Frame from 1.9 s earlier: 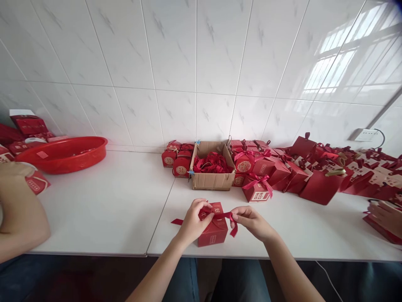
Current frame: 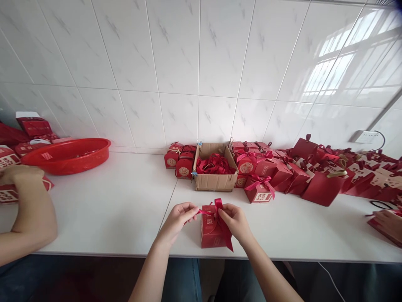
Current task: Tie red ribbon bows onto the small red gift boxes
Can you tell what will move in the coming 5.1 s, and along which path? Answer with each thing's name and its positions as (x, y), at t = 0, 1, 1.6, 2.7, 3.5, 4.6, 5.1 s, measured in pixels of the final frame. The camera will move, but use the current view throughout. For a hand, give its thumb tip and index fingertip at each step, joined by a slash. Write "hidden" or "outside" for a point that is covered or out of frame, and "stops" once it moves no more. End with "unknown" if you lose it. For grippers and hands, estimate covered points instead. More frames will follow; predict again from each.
red gift box with satin ribbon: (214, 227) (214, 226) (214, 227) (214, 225) (214, 223) (213, 232) (209, 234)
left hand: (200, 208)/(199, 216) (224, 192)/(227, 192) (214, 207)/(212, 210) (211, 208)/(216, 208) (212, 211)/(215, 212) (206, 211)/(210, 217) (207, 210)/(209, 217)
right hand: (217, 208)/(216, 213) (216, 210)/(219, 222) (217, 208)/(223, 210) (219, 211)/(216, 213) (218, 208)/(214, 215) (225, 217)/(221, 211) (214, 226)/(208, 227)

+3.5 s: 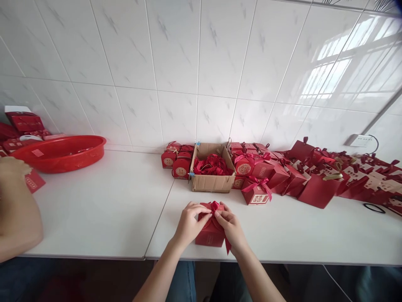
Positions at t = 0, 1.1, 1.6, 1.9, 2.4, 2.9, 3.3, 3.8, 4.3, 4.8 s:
red gift box with satin ribbon: (210, 226) (209, 236) stops
left hand: (209, 214)/(212, 214) (202, 214)/(207, 220) (203, 213)/(205, 220) (203, 214)/(205, 221) (203, 215)/(204, 222) (200, 216)/(204, 222) (195, 211)/(199, 218) (203, 221)/(204, 222) (202, 226)/(203, 224) (200, 227)/(204, 226)
right hand: (215, 211)/(211, 218) (222, 220)/(218, 214) (211, 229)/(204, 230) (218, 224)/(209, 215) (215, 220)/(207, 216) (217, 221)/(203, 224) (219, 225)/(201, 230) (217, 226)/(201, 230) (216, 229)/(202, 233) (214, 230)/(202, 234)

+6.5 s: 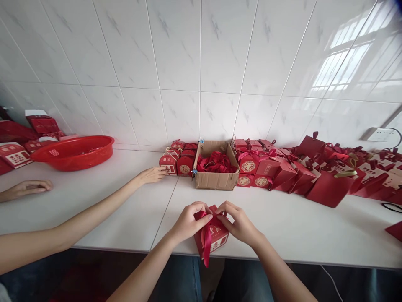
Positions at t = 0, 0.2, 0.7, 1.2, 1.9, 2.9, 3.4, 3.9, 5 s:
left hand: (211, 215)/(205, 221) (212, 219)/(210, 220) (212, 219)/(211, 220) (214, 221)/(212, 221) (215, 224)/(212, 225) (214, 220)/(207, 227) (214, 226)/(214, 221) (208, 212)/(205, 223) (206, 204)/(207, 212)
right hand: (221, 216)/(216, 217) (221, 216)/(218, 217) (221, 217)/(219, 218) (222, 216)/(220, 217) (225, 214)/(227, 215) (224, 211)/(230, 212) (227, 213)/(228, 208) (213, 223)/(211, 221) (212, 226)/(212, 226)

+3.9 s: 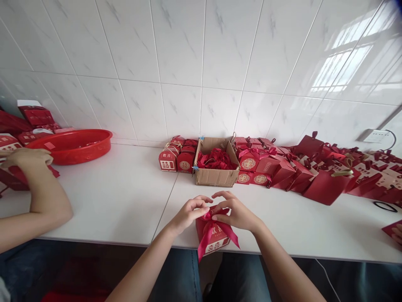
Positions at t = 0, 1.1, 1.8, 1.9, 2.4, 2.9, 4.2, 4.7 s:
red gift box with satin ribbon: (213, 232) (212, 230) (212, 229) (213, 230) (229, 205) (233, 204) (268, 192) (268, 192)
left hand: (210, 207)/(207, 217) (207, 199)/(207, 207) (192, 214)/(197, 205) (197, 220)/(200, 210) (208, 229)/(211, 215) (209, 229)/(211, 216) (179, 206)/(170, 196) (191, 184)/(180, 177)
right hand: (215, 217)/(212, 215) (213, 221)/(213, 220) (232, 239)/(234, 220) (220, 250)/(234, 223) (249, 219)/(252, 212) (230, 213)/(254, 196) (252, 222)/(258, 214) (252, 223)/(258, 215)

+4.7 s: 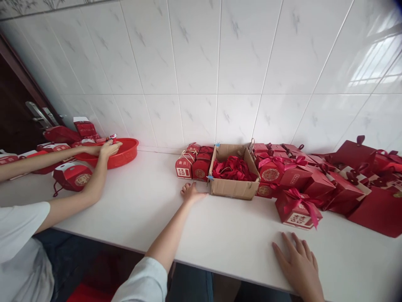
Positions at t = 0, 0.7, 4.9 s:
red gift box with red cord handle: (200, 169) (198, 169) (232, 220)
red gift box with gold cord handle: (184, 167) (184, 167) (201, 169)
left hand: (206, 193)/(196, 184) (205, 180)/(192, 174) (205, 187)/(205, 184)

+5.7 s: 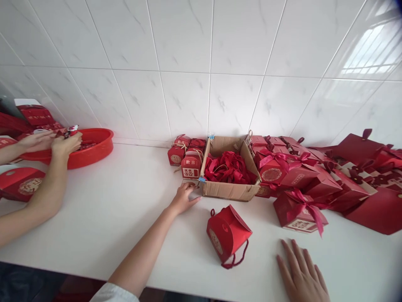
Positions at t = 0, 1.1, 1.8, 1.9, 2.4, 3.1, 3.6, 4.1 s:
left hand: (201, 197)/(201, 190) (200, 187)/(198, 192) (200, 186)/(199, 197) (200, 186)/(199, 197) (204, 190)/(202, 199) (205, 198)/(197, 203) (205, 200)/(197, 209) (203, 197)/(195, 209)
right hand: (283, 267)/(280, 248) (288, 275)/(278, 253) (285, 265)/(284, 245) (286, 268)/(285, 247) (293, 284)/(292, 258) (300, 290)/(298, 265) (297, 285)/(296, 265) (246, 175)/(241, 180)

